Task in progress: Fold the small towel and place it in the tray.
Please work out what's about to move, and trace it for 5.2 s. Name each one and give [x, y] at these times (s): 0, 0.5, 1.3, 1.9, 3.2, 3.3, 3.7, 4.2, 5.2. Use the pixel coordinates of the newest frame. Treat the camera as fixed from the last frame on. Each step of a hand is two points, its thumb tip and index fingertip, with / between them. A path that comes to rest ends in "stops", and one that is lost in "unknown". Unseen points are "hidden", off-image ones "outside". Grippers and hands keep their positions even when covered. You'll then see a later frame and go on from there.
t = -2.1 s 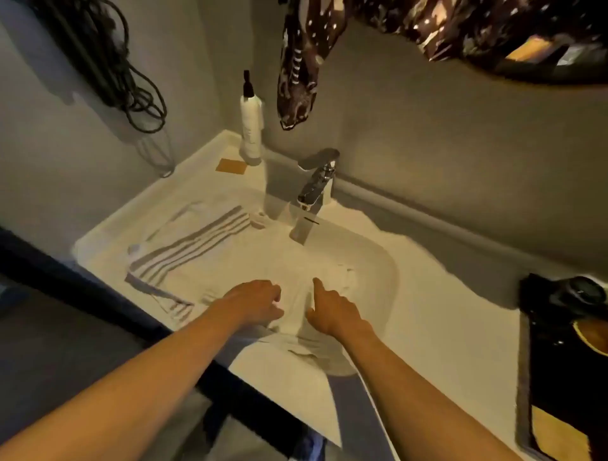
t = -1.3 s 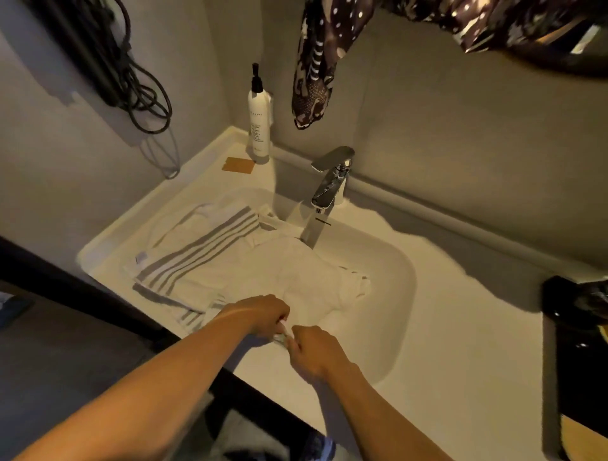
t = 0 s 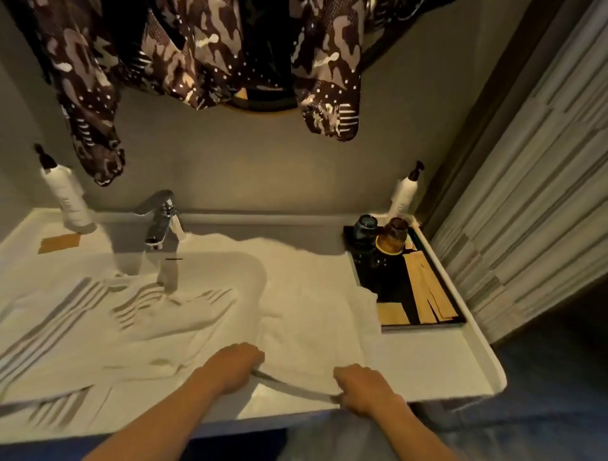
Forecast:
small white striped towel: [313, 333] [308, 338] [304, 329] [321, 329] [323, 336] [323, 336] [310, 324] [303, 325] [355, 296]
left hand: [246, 365]/[257, 363] [244, 312]/[253, 314] [311, 344]/[318, 326] [334, 344]/[341, 327] [310, 334]/[312, 335] [313, 337]/[315, 334] [306, 297]/[314, 311] [302, 311]/[282, 317] [342, 278]/[337, 273]
right hand: [335, 392]/[339, 378] [371, 332]/[377, 344] [343, 324]/[354, 318] [365, 308]/[370, 304] [343, 318]/[348, 304] [341, 319]/[352, 312] [308, 309]/[317, 302] [304, 341]/[315, 315] [380, 283]/[384, 276]

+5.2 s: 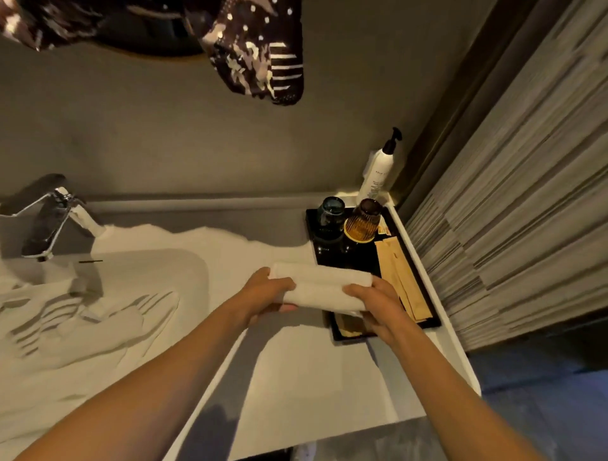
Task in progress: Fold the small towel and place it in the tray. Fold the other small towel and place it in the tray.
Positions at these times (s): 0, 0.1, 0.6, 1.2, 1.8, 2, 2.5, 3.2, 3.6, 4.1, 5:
small white striped towel: [321, 287] [334, 278] [342, 258] [345, 252] [358, 245] stops
small white striped towel: [109, 328] [109, 328] [109, 328] [109, 328] [113, 335] [110, 340] [116, 321] [288, 285] [290, 262] [297, 271] [267, 367]
left hand: [295, 287]/[290, 279] [316, 271]/[301, 263] [347, 257]/[346, 242] [330, 254]/[329, 243] [50, 373]/[48, 362] [50, 372]/[47, 343] [40, 332]/[20, 326] [224, 244]/[216, 241] [223, 231]/[227, 226] [209, 224]/[208, 205] [184, 385]/[190, 381]
right hand: [342, 291]/[349, 279] [359, 276]/[369, 269] [380, 240]/[380, 229] [344, 242]/[341, 237] [117, 326]/[117, 326] [97, 335]/[100, 319] [83, 310]/[92, 309] [294, 260]/[283, 252] [321, 280]/[294, 253] [332, 225]/[333, 214] [317, 440]/[318, 414]

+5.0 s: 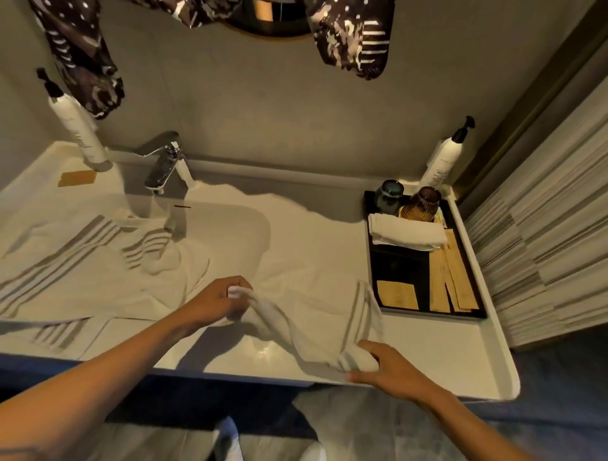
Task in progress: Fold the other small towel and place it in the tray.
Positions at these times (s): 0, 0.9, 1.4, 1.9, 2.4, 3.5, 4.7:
small white striped towel: [309, 318] [308, 300] [325, 316] [321, 311] [326, 315] [332, 302] [418, 244]
left hand: [246, 302]/[251, 301] [299, 322]/[312, 303] [284, 308]/[292, 307] [308, 338]/[317, 313] [312, 335]/[323, 329] [327, 281]/[329, 287] [409, 269]/[414, 251]
right hand: [347, 377]/[350, 361] [353, 311]/[362, 310] [361, 288]/[371, 286] [322, 321]/[330, 299] [346, 320]/[353, 318] [345, 320]/[330, 297] [422, 255]/[416, 250]

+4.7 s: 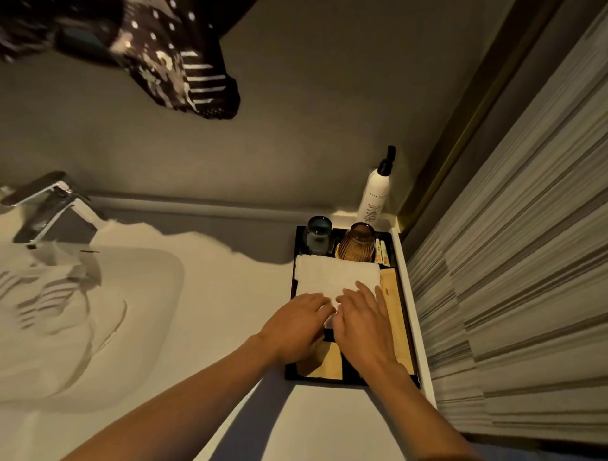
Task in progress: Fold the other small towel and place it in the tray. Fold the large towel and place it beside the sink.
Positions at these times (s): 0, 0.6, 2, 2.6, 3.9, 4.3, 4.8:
large white striped towel: [43, 337] [43, 337] [129, 267] [208, 300] [271, 333] [303, 342] [277, 364]
left hand: [325, 332]/[335, 307] outside outside outside/[17, 375] outside/[256, 441] outside/[212, 457] [205, 397]/[217, 390]
right hand: [341, 314]/[339, 305] [70, 311]/[69, 296] [207, 234]/[219, 229] [287, 381]/[284, 364] [418, 274]/[424, 278] [447, 311]/[460, 312] [327, 297]/[336, 297]

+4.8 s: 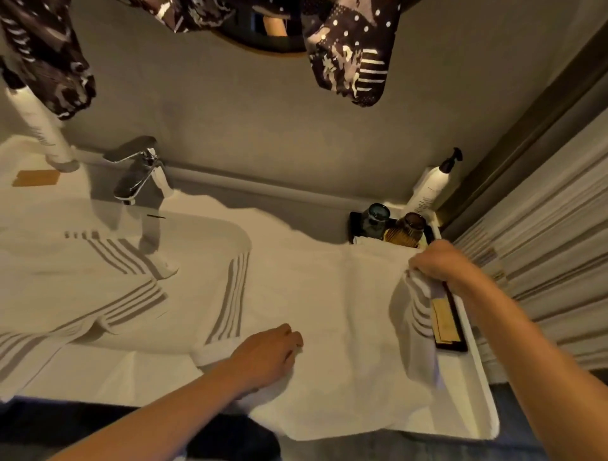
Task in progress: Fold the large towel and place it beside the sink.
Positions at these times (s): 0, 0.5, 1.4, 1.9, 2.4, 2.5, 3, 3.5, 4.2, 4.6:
large white striped towel: [328, 333] [280, 351] [256, 350] [238, 349] [270, 329] [274, 323] [283, 305] [268, 298] [277, 314] [275, 328]
left hand: [298, 344]/[303, 341] [216, 298]/[222, 310] [131, 392]/[155, 402] [155, 381]/[147, 393] [202, 324]/[182, 316] [200, 322]/[186, 312] [243, 277]/[230, 295] [240, 267]/[243, 253] [259, 409]/[270, 356] [227, 427]/[264, 390]
right hand: [414, 264]/[418, 265] [275, 313]/[290, 308] [257, 315]/[266, 314] [205, 370]/[204, 387] [291, 257]/[302, 250] [301, 255]/[303, 251] [259, 245]/[270, 239] [270, 256]/[271, 244] [296, 386]/[307, 358] [329, 445]/[309, 385]

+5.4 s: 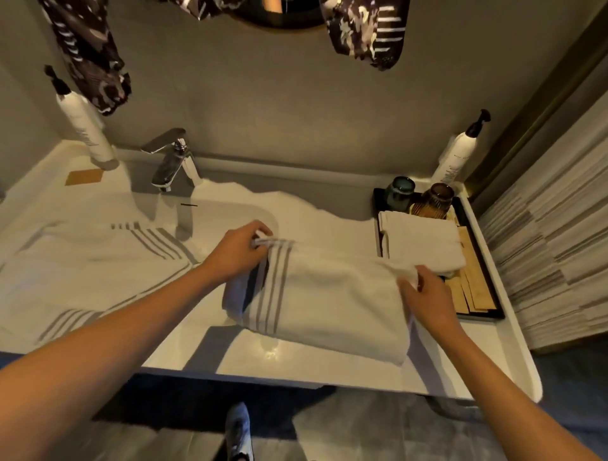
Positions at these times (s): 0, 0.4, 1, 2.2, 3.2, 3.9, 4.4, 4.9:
large white striped towel: [323, 299] [322, 293] [325, 291] [298, 310] [309, 314] [303, 297] [302, 316] [301, 317]
left hand: [270, 245]/[269, 236] [315, 299]/[320, 275] [316, 302]/[328, 278] [273, 289]/[268, 271] [294, 329]/[304, 315] [302, 290]/[300, 306] [300, 296]/[275, 311] [304, 290]/[279, 308]
right hand: [400, 280]/[400, 273] [327, 291]/[332, 271] [372, 294]/[380, 285] [312, 309]/[301, 306] [324, 312]/[344, 315] [290, 320]/[304, 294] [264, 374]/[279, 327] [300, 329]/[326, 343]

